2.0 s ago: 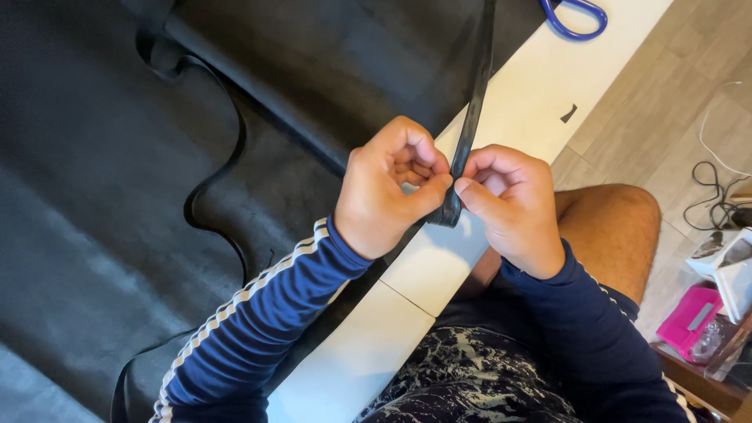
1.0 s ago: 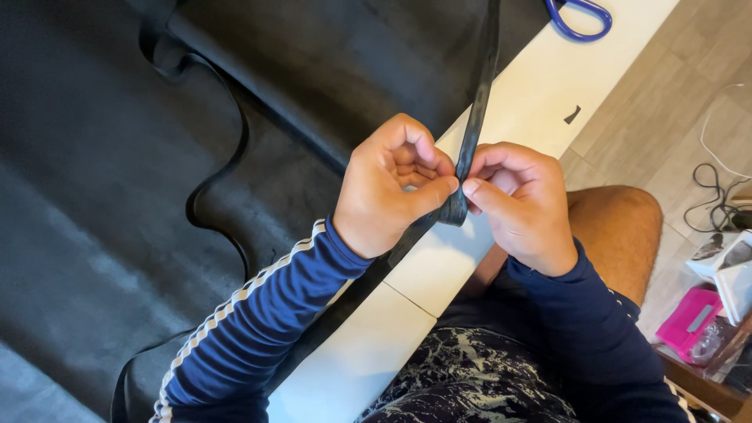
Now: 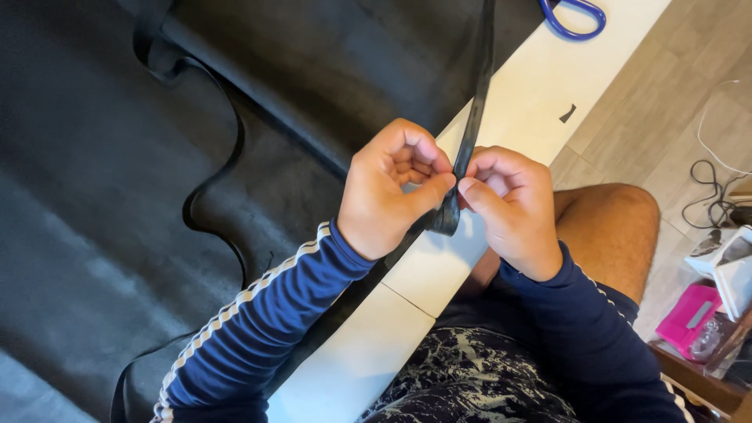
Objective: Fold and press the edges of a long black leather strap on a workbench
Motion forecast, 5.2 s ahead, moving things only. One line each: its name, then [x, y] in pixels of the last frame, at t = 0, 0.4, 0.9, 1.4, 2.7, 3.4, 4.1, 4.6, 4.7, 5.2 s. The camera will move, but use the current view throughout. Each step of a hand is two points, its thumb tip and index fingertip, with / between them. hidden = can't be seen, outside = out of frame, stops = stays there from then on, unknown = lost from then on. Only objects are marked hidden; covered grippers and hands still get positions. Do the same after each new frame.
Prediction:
long black leather strap: [459, 172] [461, 168] [459, 169] [458, 172] [457, 172] [461, 175] [472, 177] [478, 182] [479, 180] [467, 178]
left hand: [453, 177]/[437, 161] [454, 179]/[441, 154] [454, 183]/[438, 150] [450, 180]/[440, 154] [453, 180]/[435, 163] [457, 189]/[436, 168] [458, 183]/[448, 158] [468, 195]/[452, 165] [471, 198]/[454, 167] [463, 191]/[435, 159]
right hand: [459, 184]/[466, 184] [463, 179]/[468, 179] [459, 175]/[468, 170] [460, 178]/[468, 175] [458, 179]/[468, 170] [455, 185]/[468, 180] [476, 169]/[486, 165] [478, 186]/[485, 179] [477, 183]/[484, 178] [466, 182]/[477, 189]

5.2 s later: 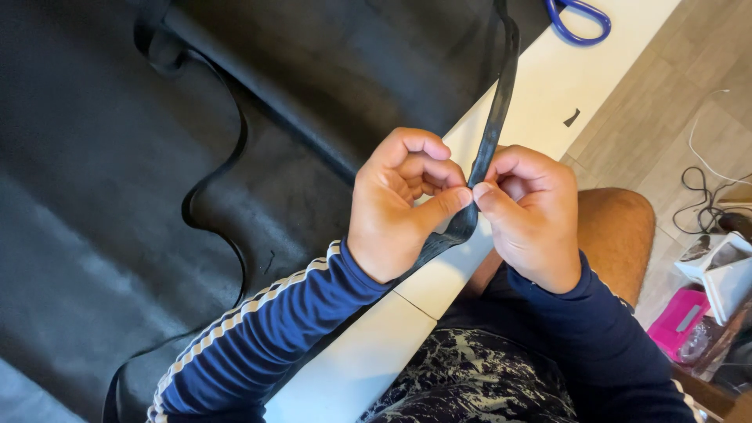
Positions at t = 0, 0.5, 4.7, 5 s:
long black leather strap: [476, 180] [471, 177] hidden [447, 160]
right hand: [473, 183]/[485, 191] [471, 185]/[479, 188] [455, 202]/[430, 205] [462, 193]/[453, 197]

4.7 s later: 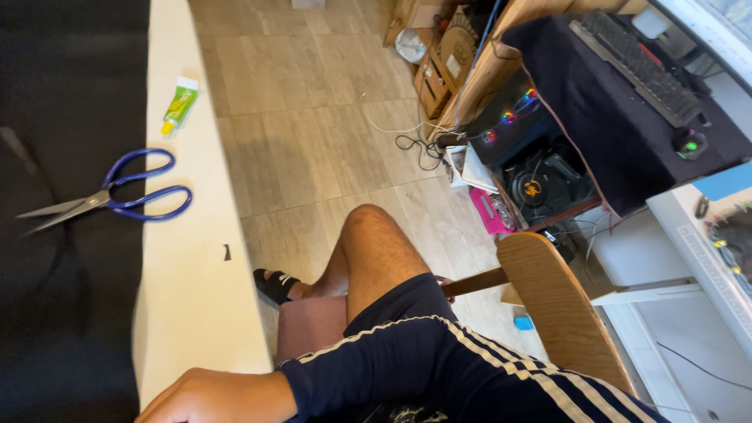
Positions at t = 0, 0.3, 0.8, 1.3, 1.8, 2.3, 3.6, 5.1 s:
long black leather strap: hidden [130, 413] [257, 341] [244, 321] [235, 325] [228, 325] [402, 212] [370, 239]
right hand: outside outside [255, 322]/[251, 329] [246, 328]/[234, 324] [233, 345]/[241, 339] [237, 341]/[241, 333] [403, 224]/[406, 227] [370, 252]/[375, 244]

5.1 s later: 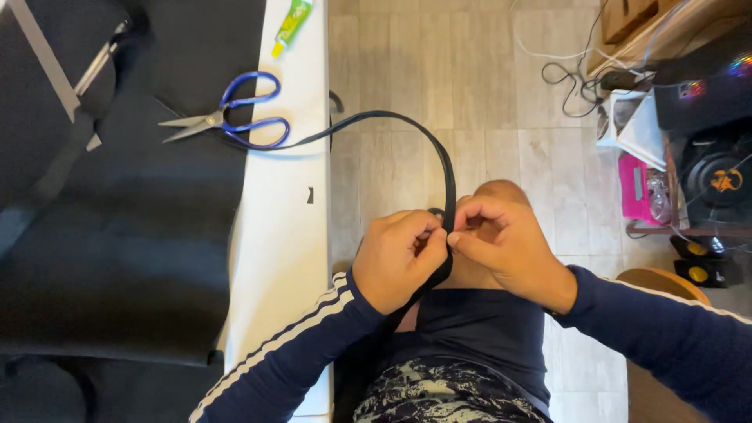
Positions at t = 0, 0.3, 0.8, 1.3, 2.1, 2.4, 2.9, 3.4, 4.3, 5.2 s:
long black leather strap: [449, 223] [451, 233] [451, 229] [451, 227] [453, 223] [452, 222] [456, 223] [463, 231] [463, 211] [463, 220]
left hand: [443, 227]/[438, 239] [446, 235]/[432, 255] [446, 237]/[428, 259] [448, 248]/[425, 270] [446, 234]/[420, 250] [444, 233]/[420, 246] [448, 232]/[424, 247] [453, 244]/[427, 256] [451, 224]/[433, 249] [458, 223]/[435, 254]
right hand: [445, 236]/[453, 228] [441, 248]/[447, 243] [449, 240]/[455, 243] [452, 235]/[459, 239] [457, 230]/[457, 226] [451, 236]/[462, 241] [458, 235]/[462, 242] [463, 243]/[473, 250] [468, 217]/[464, 221] [459, 231]/[464, 236]

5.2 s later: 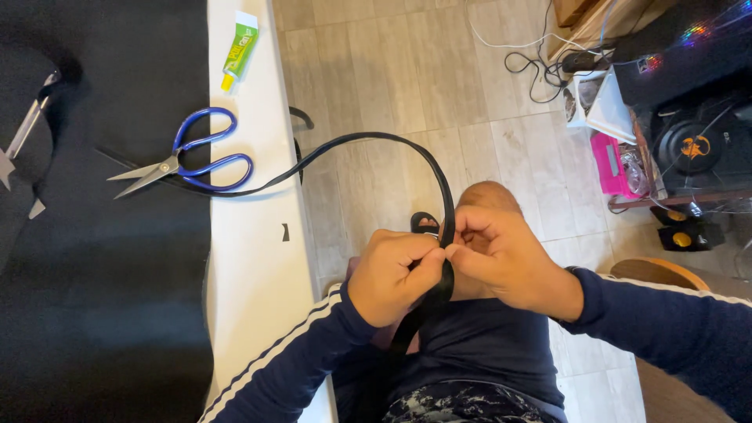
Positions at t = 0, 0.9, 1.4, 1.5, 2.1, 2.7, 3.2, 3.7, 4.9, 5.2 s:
left hand: [441, 243]/[422, 279] [443, 250]/[425, 279] [441, 247]/[413, 278] [441, 247]/[414, 279] [435, 244]/[426, 276] [435, 242]/[426, 269] [435, 244]/[421, 271] [433, 240]/[421, 264] [435, 242]/[426, 268] [429, 244]/[409, 271]
right hand: [443, 248]/[450, 253] [440, 256]/[445, 256] [446, 248]/[448, 256] [446, 247]/[448, 257] [449, 234]/[447, 232] [444, 250]/[447, 241] [443, 249]/[447, 250] [440, 250]/[445, 250] [436, 254]/[443, 244] [429, 249]/[448, 251]

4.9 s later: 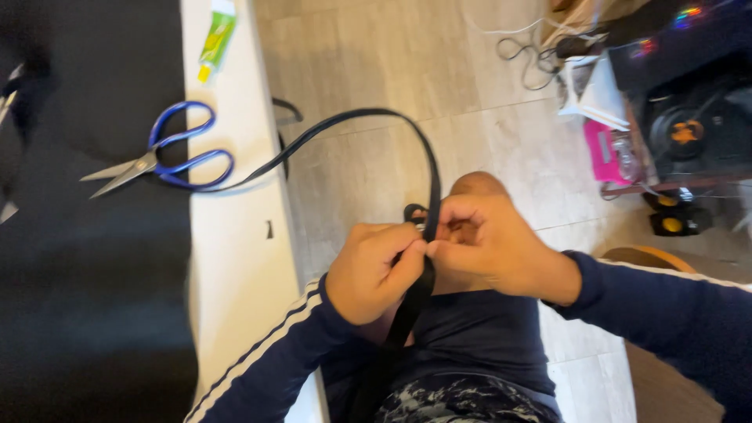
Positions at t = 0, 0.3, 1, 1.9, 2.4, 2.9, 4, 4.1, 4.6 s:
long black leather strap: [430, 231] [421, 230] [424, 227] [450, 224] [348, 298] [259, 189] [430, 238] [434, 246] [470, 241]
left hand: [422, 237]/[414, 264] [416, 240]/[396, 267] [421, 250]/[405, 270] [381, 236]/[422, 198] [130, 166]/[163, 141] [201, 5]/[204, 0] [422, 250]/[423, 263] [430, 265]/[425, 280] [442, 294]/[405, 318]
right hand: [424, 248]/[432, 238] [416, 245]/[435, 246] [423, 237]/[438, 245] [439, 242]/[468, 251] [415, 337]/[441, 316] [455, 349]/[464, 340] [429, 227]/[454, 248] [435, 220]/[443, 226] [534, 108]/[513, 121]

